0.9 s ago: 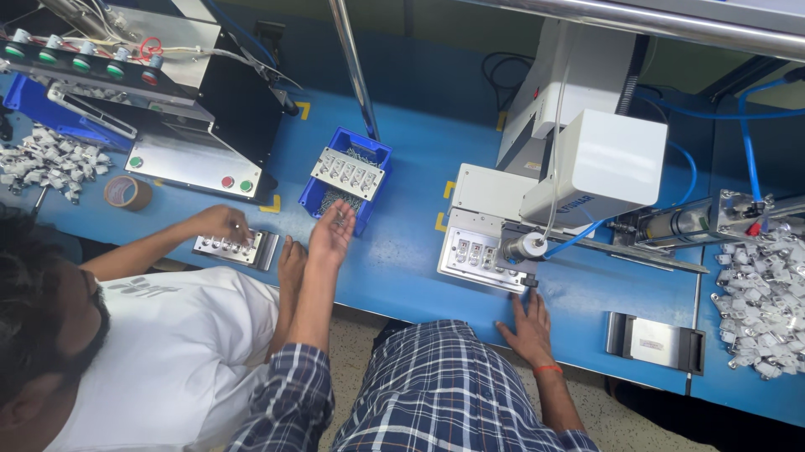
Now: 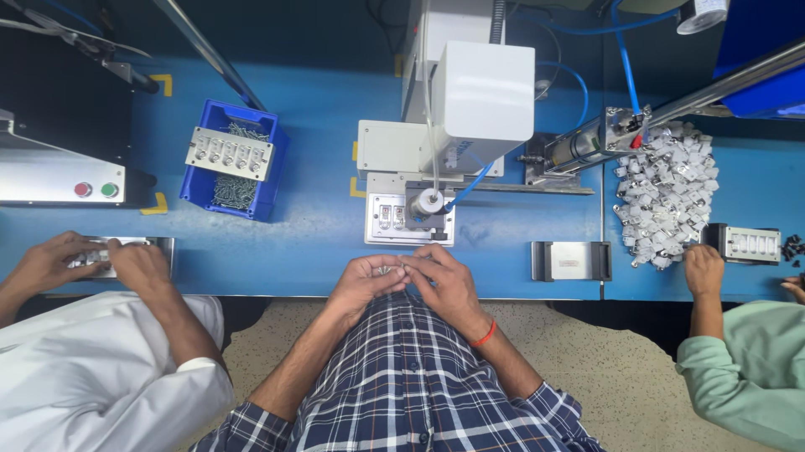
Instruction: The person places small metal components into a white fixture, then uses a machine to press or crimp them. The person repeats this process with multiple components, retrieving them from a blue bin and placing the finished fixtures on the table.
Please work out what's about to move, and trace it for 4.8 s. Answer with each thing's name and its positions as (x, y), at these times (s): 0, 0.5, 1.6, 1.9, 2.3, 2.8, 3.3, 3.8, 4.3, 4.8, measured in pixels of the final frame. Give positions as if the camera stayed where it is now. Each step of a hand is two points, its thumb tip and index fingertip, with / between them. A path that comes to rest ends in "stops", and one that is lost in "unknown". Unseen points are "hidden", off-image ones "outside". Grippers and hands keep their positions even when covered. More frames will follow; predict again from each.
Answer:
handful of small metal components: (382, 270) (382, 260) (389, 261) (406, 267) (399, 260) (386, 262) (383, 263) (383, 265) (372, 259) (359, 260)
left hand: (400, 272)/(406, 266) (395, 256)/(402, 252) (405, 260)/(414, 257) (425, 269)/(430, 272) (409, 260)/(423, 257) (395, 261)/(403, 257) (397, 258)/(408, 259) (403, 267)/(409, 255) (378, 260)/(390, 249) (366, 263)/(372, 244)
right hand: (410, 272)/(401, 258) (442, 251)/(443, 243) (464, 221)/(468, 220) (439, 266)/(436, 253) (462, 227)/(464, 221) (467, 220)/(468, 215) (469, 217)/(471, 211) (410, 269)/(409, 258) (426, 246)/(428, 239) (396, 219)/(396, 213)

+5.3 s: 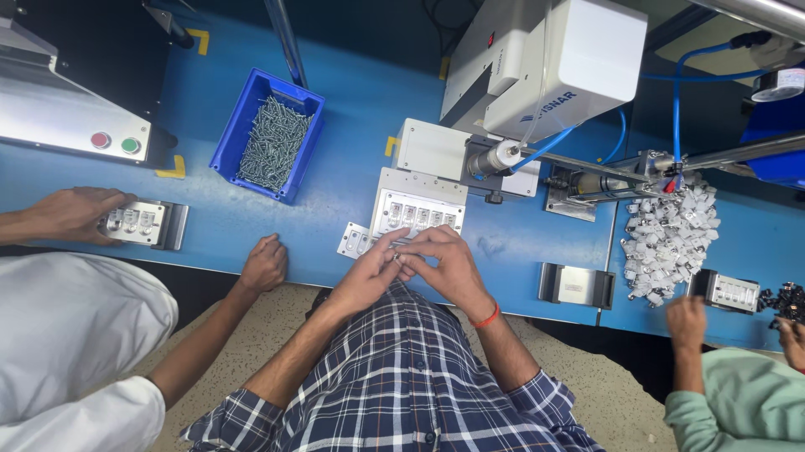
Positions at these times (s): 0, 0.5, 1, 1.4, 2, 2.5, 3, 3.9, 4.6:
white five-slot fixture plate: (420, 217) (420, 217) (420, 217) (420, 217) (420, 217) (414, 217) (364, 202) (257, 148) (257, 148)
white five-slot fixture plate: (370, 246) (370, 246) (370, 246) (370, 246) (370, 246) (370, 246) (370, 246) (375, 245) (514, 234)
handful of small metal components: (394, 251) (369, 253) (368, 254) (382, 251) hidden hidden hidden hidden hidden
left hand: (401, 262)/(407, 231) (382, 248)/(391, 242) (381, 249)/(391, 239) (387, 247)/(394, 237) (386, 256)/(382, 248) (356, 256)/(360, 244) (331, 257)/(339, 257) (306, 264)/(314, 262) (329, 243)/(341, 262)
right hand: (404, 260)/(401, 249) (416, 218)/(417, 212) (408, 219)/(418, 210) (401, 258)/(397, 244) (407, 214)/(408, 207) (411, 238)/(421, 196) (373, 233)/(375, 178) (314, 261)/(320, 253) (516, 252)/(516, 246)

